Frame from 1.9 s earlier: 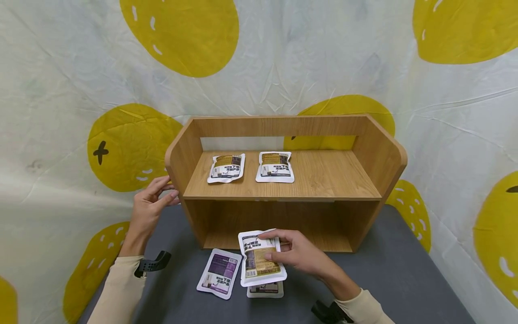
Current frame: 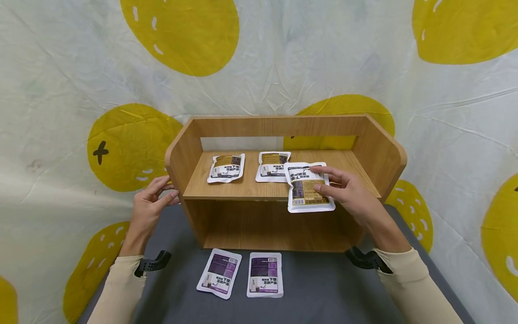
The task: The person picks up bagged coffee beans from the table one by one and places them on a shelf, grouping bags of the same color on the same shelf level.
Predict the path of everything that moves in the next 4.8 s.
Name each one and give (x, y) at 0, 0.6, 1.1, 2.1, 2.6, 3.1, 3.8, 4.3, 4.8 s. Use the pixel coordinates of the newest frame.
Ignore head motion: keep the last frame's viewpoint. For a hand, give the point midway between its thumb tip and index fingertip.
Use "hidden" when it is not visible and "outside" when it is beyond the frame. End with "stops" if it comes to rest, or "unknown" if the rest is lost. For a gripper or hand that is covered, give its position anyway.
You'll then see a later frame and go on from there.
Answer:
yellow-label coffee bag: (309, 187) (320, 172) (320, 166) stops
right hand: (318, 178) (329, 162) (330, 158) (331, 157) (331, 162) (334, 161) (319, 172) (305, 189) (289, 213)

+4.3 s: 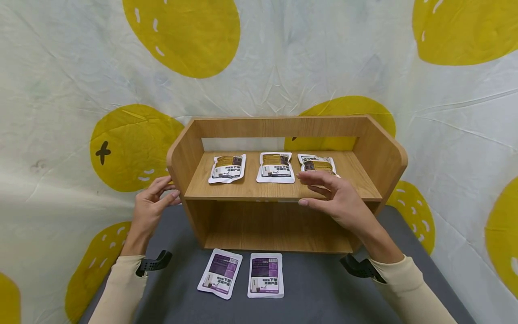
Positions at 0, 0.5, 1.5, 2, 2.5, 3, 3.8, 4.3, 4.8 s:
right hand: (306, 190) (290, 213) (280, 243) (281, 252) (280, 261) (274, 265) (269, 274) stops

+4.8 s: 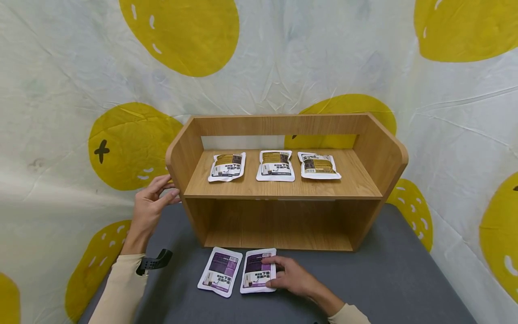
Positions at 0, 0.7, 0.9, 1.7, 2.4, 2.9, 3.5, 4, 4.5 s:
purple-label coffee bag: (259, 271) (249, 257) (247, 255) (238, 247) (234, 239) (235, 231) (234, 227) stops
right hand: (269, 275) (262, 266) (260, 264) (254, 256) (248, 256) (247, 250) (247, 246) (249, 254) (244, 262)

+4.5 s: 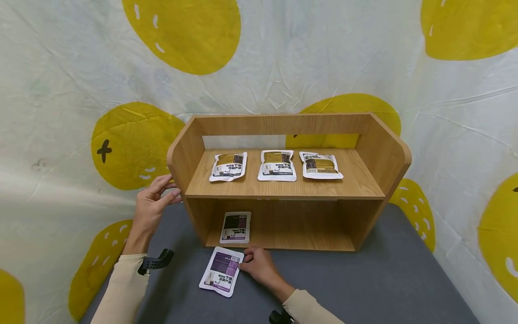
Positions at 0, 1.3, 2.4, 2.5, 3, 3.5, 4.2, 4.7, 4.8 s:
purple-label coffee bag: (222, 272) (229, 274) (244, 274) (244, 274) (253, 267) (261, 258) (274, 251) (273, 244) (272, 243)
right hand: (245, 262) (237, 259) (256, 275) (257, 276) (267, 271) (277, 267) (290, 263) stops

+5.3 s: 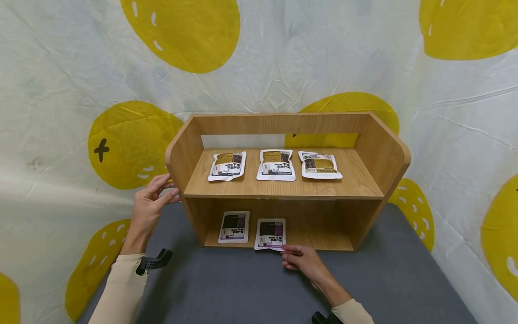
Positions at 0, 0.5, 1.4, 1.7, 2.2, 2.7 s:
right hand: (288, 253) (286, 248) (285, 246) stops

